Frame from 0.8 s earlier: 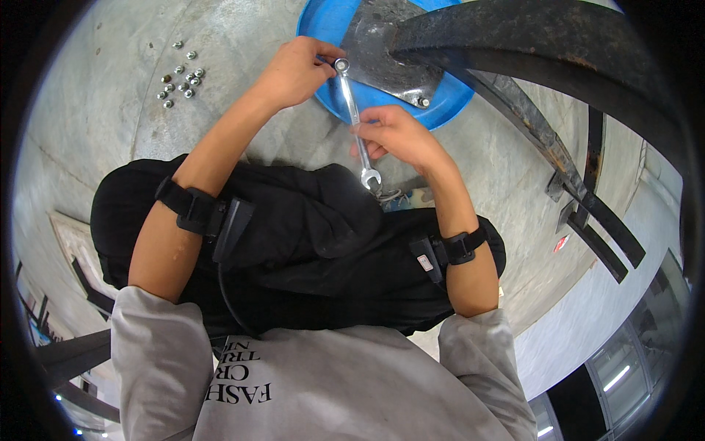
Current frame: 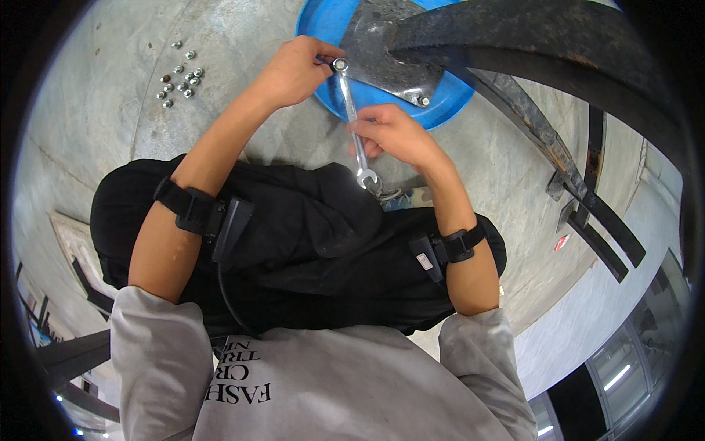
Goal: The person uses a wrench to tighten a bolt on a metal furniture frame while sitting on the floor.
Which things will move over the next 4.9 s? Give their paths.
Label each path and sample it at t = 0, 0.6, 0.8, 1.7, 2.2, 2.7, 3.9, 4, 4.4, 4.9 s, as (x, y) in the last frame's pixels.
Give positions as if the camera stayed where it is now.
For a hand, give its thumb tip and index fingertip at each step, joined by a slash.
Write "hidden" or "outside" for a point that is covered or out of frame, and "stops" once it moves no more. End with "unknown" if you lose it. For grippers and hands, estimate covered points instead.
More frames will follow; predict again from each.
silver combination wrench: (354, 122) (393, 84) (382, 94) (350, 123) (345, 122) (353, 122) (355, 121) (355, 121) (352, 120) (391, 94)
right hand: (354, 126)/(352, 137) (403, 93)/(406, 91) (389, 103)/(392, 104) (353, 128)/(351, 139) (350, 127)/(346, 139) (354, 125)/(354, 138) (352, 124)/(353, 137) (352, 125)/(354, 138) (354, 124)/(353, 138) (404, 98)/(407, 96)

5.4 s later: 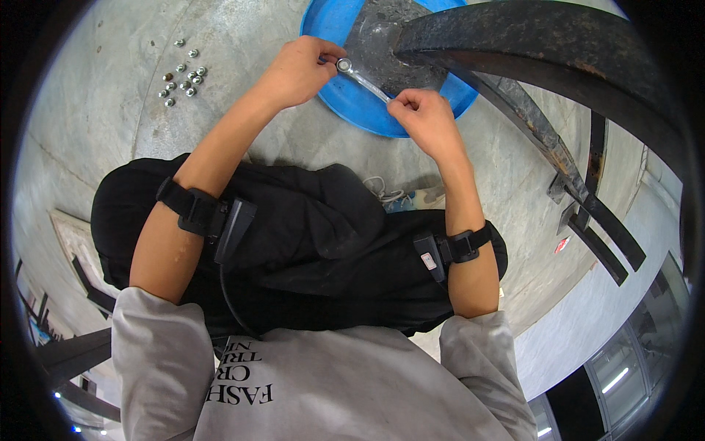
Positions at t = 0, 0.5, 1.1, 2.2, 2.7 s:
silver combination wrench: (390, 101) (382, 106) (371, 112) (375, 108) (365, 117)
left hand: (328, 69)/(339, 54) (332, 71)/(340, 56) (328, 70)/(341, 55) (336, 56)/(346, 52) (325, 69)/(338, 56)
right hand: (395, 105)/(399, 109) (386, 111)/(395, 120) (374, 112)/(367, 109) (373, 105)/(372, 113) (365, 110)/(364, 118)

